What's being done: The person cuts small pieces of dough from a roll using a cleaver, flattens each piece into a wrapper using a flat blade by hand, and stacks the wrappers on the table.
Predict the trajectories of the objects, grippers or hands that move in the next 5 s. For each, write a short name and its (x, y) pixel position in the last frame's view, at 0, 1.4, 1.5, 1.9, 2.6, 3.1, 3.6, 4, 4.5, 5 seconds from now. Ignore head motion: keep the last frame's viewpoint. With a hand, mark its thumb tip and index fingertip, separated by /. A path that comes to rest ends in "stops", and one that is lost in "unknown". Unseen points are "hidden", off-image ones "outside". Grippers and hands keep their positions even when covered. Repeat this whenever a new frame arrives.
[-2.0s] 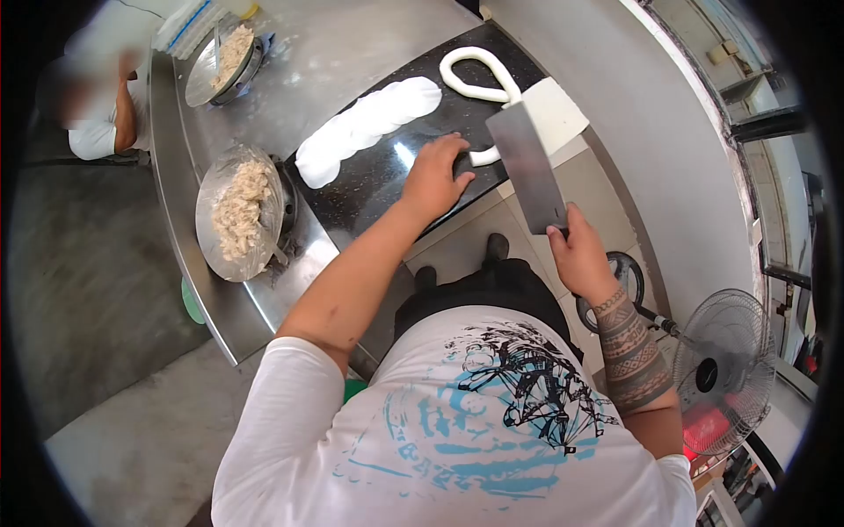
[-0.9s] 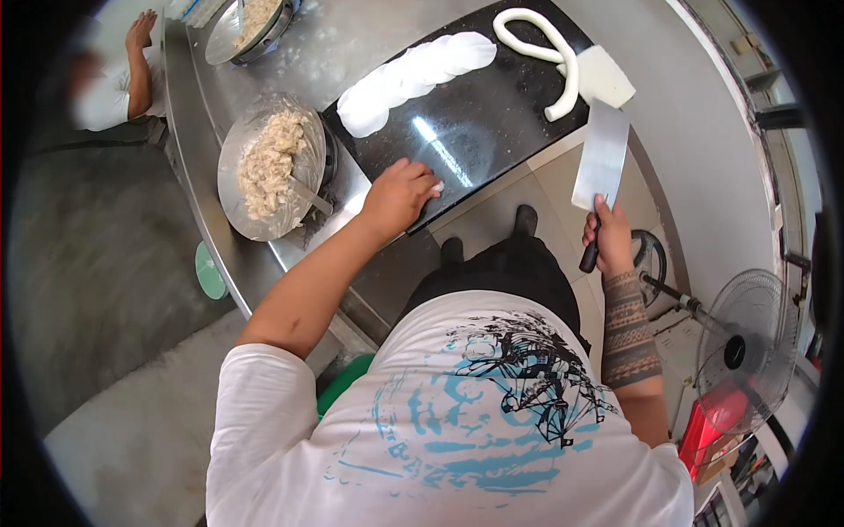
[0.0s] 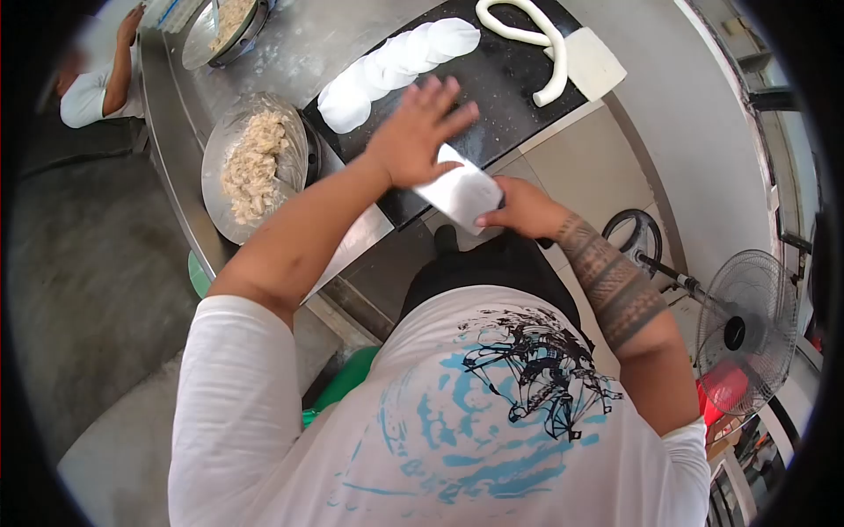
steel cleaver: (460, 191) (489, 172) (487, 133) (499, 159) (530, 159) (451, 195) (579, 146) (580, 109) (616, 73) (581, 186)
white dough piece / wrapper: hidden (425, 162) (425, 162) (425, 162) (427, 161) (395, 128) (358, 99) hidden hidden hidden
white dough piece / wrapper: hidden hidden hidden hidden hidden hidden hidden (552, 99) (438, 127) (436, 144)
left hand: (461, 162)/(474, 109) (494, 165)/(523, 117) (493, 119)/(514, 71) (505, 146)/(532, 101) (425, 143)/(423, 130) (360, 108)/(356, 93) (489, 113)/(474, 89) (543, 110)/(541, 93) (432, 136)/(432, 124) (480, 176)/(469, 123)
right hand: (483, 224)/(485, 199) (494, 207)/(507, 181) (501, 169)/(517, 144) (508, 193)/(523, 173) (553, 208)/(564, 196) (477, 229)/(488, 214) (585, 204)/(588, 193) (622, 162)/(623, 153) (621, 104)/(616, 117) (582, 228)/(584, 234)

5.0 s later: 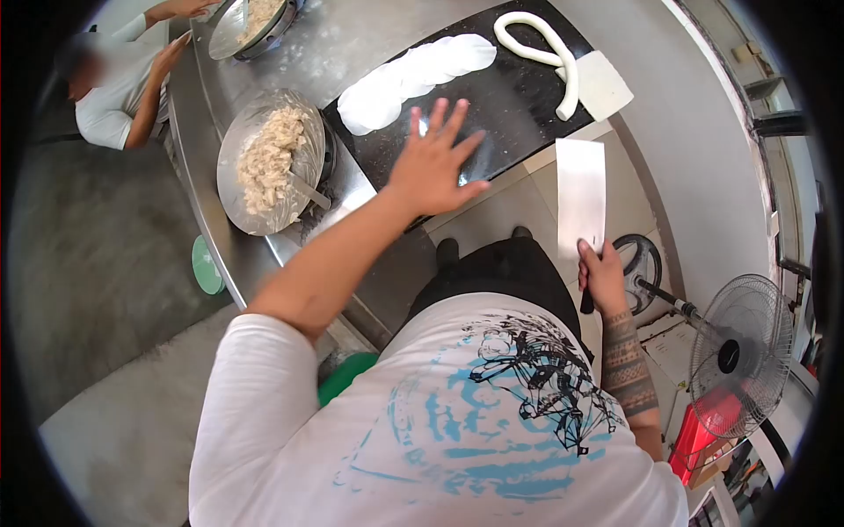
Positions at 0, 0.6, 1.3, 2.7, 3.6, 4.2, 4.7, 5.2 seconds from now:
steel cleaver: (582, 202) (486, 183) (474, 163) (513, 155) (524, 194) (475, 205) (617, 173) (583, 112)
white dough piece / wrapper: (446, 151) (443, 169) (443, 169) (443, 169) (443, 167) (408, 101) (393, 99) hidden
left hand: (486, 185)/(479, 134) (474, 132)/(462, 75) (483, 143)/(503, 97) (520, 144)/(548, 102) (456, 150)/(447, 144) (379, 84)/(381, 66) (551, 126)/(533, 101) (539, 119)/(533, 105)
right hand: (581, 242)/(583, 249) (509, 225)/(513, 204) (495, 187)/(509, 165) (516, 192)/(530, 176) (550, 241)/(561, 222) (500, 250)/(514, 236) (619, 225)/(620, 211) (629, 174)/(607, 121)

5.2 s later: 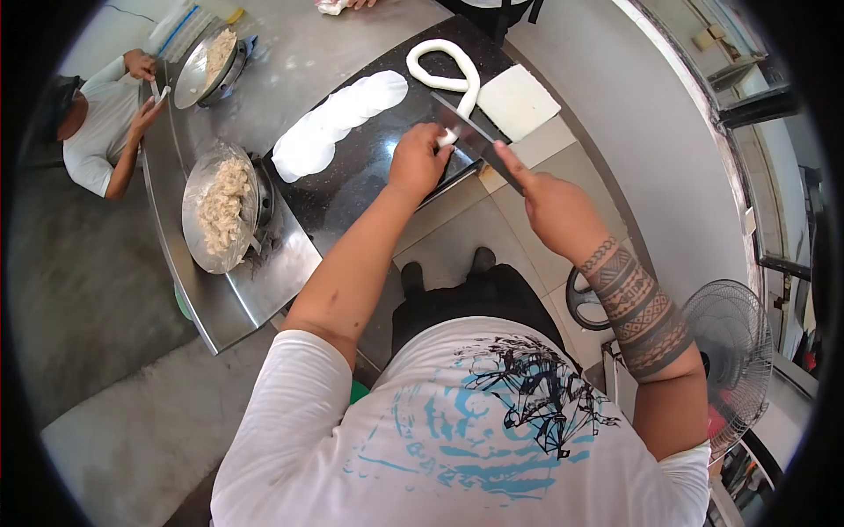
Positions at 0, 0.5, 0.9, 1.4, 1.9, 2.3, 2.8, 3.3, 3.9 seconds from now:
steel cleaver: (475, 140) (550, 94) (493, 208) (475, 276) (468, 258) (449, 248) (367, 251) (378, 217) (371, 208)
white dough piece / wrapper: (447, 138) (351, 177) (337, 245) hidden hidden hidden hidden (326, 227) (326, 227)
left hand: (449, 149)/(441, 136) (364, 182)/(355, 170) (347, 240)/(346, 232) (401, 231)/(390, 180) (387, 226)/(382, 170) (382, 239)/(375, 194) (373, 237)/(385, 190) (386, 192)/(391, 143) (385, 187)/(395, 137)
right hand: (535, 196)/(501, 145) (548, 138)/(543, 147) (492, 242)/(493, 252) (468, 317)/(474, 316) (466, 302)/(474, 301) (452, 290)/(461, 283) (385, 273)/(394, 252) (397, 242)/(413, 217) (390, 232)/(411, 205)

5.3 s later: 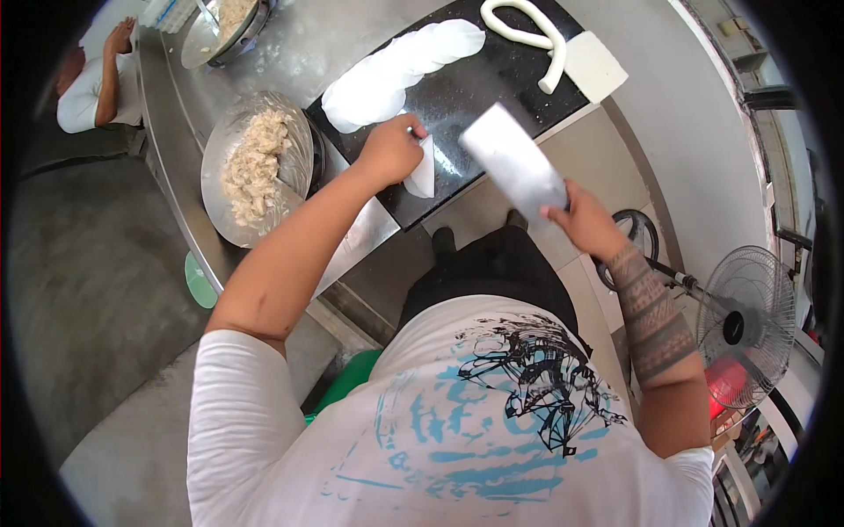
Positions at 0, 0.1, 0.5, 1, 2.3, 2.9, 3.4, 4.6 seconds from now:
steel cleaver: (516, 165) (507, 134) (469, 204) (605, 114) (598, 196) (496, 174) (501, 174) (515, 123)
white dough piece / wrapper: (422, 167) (421, 169) (420, 98) (406, 84) hidden hidden hidden hidden
left hand: (422, 146)/(419, 138) (417, 152)/(417, 139) (400, 79)/(396, 62) (542, 98)/(523, 71) (502, 175)/(487, 126) (480, 119)/(474, 61) (503, 161)/(520, 110) (516, 112)/(539, 64)
right hand: (545, 211)/(553, 193) (524, 182)/(537, 170) (506, 244)/(514, 221) (617, 169)/(624, 158) (599, 231)/(596, 241) (518, 214)/(521, 191) (520, 204)/(528, 174) (528, 159)/(544, 138)

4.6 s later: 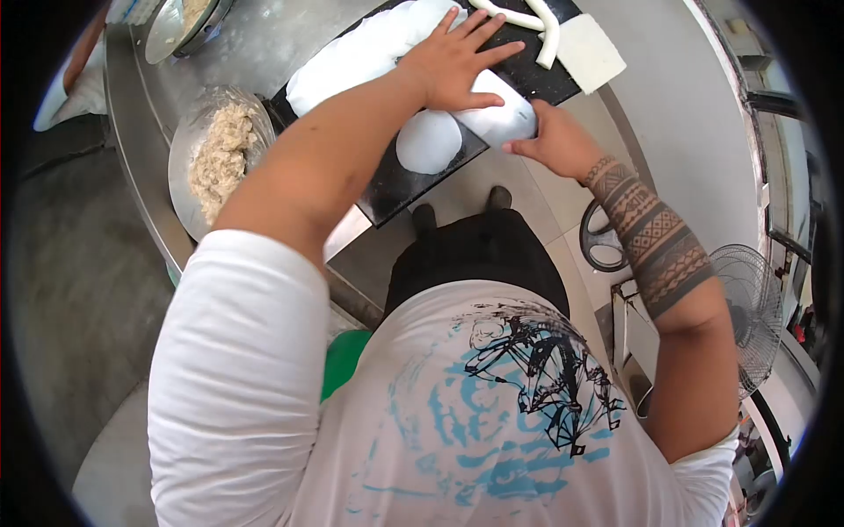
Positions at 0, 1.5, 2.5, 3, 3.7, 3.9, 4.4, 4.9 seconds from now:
steel cleaver: (497, 112) (482, 180) (556, 83) (608, 16) (566, 193) (576, 198) (450, 191) (466, 145)
long looped dough roll: (539, 8) (539, 8) outside (524, 4) stops
white dough piece / wrapper: (429, 142) (430, 75) (394, 63) hidden hidden hidden hidden hidden
white dough piece / wrapper: hidden hidden (500, 80) (431, 98) hidden hidden hidden (422, 156)
left hand: (499, 100)/(527, 49) (394, 56)/(395, 42) (495, 93)/(483, 80) (430, 104)/(423, 87) (481, 172)/(472, 114) (497, 182)/(506, 119) (452, 172)/(471, 117) (465, 119)/(487, 73)
right hand: (510, 151)/(529, 128) (513, 223)/(522, 205) (608, 137)/(608, 126) (625, 74)/(624, 81) (563, 237)/(566, 238) (575, 241)/(576, 240) (471, 219)/(469, 192) (488, 182)/(496, 154)

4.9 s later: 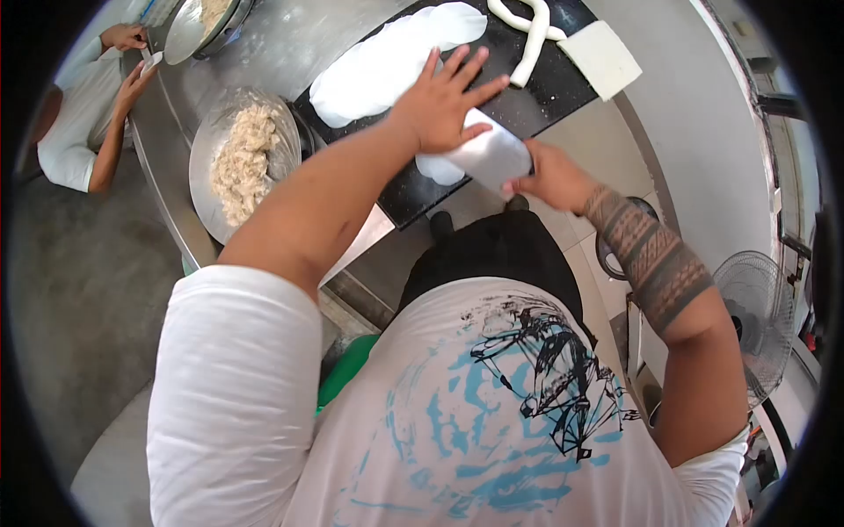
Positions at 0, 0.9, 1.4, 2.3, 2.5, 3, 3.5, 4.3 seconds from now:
steel cleaver: (488, 150) (480, 197) (496, 144) (522, 147) (517, 144) (475, 168) (528, 199) (561, 70)
white dough piece / wrapper: (439, 166) (439, 166) (439, 166) (439, 166) (439, 166) (445, 158) (446, 60) (437, 67)
left hand: (487, 124)/(508, 79) (489, 185)/(526, 141) (502, 135)/(534, 81) (533, 115)/(560, 82) (510, 78)/(496, 51) (447, 134)/(443, 120) (411, 38)/(403, 29) (524, 71)/(514, 57)
right hand: (510, 187)/(517, 160) (497, 233)/(513, 203) (504, 187)/(519, 165) (533, 182)/(544, 160) (531, 195)/(545, 179) (489, 215)/(504, 198) (550, 248)/(559, 232) (612, 123)/(612, 116)

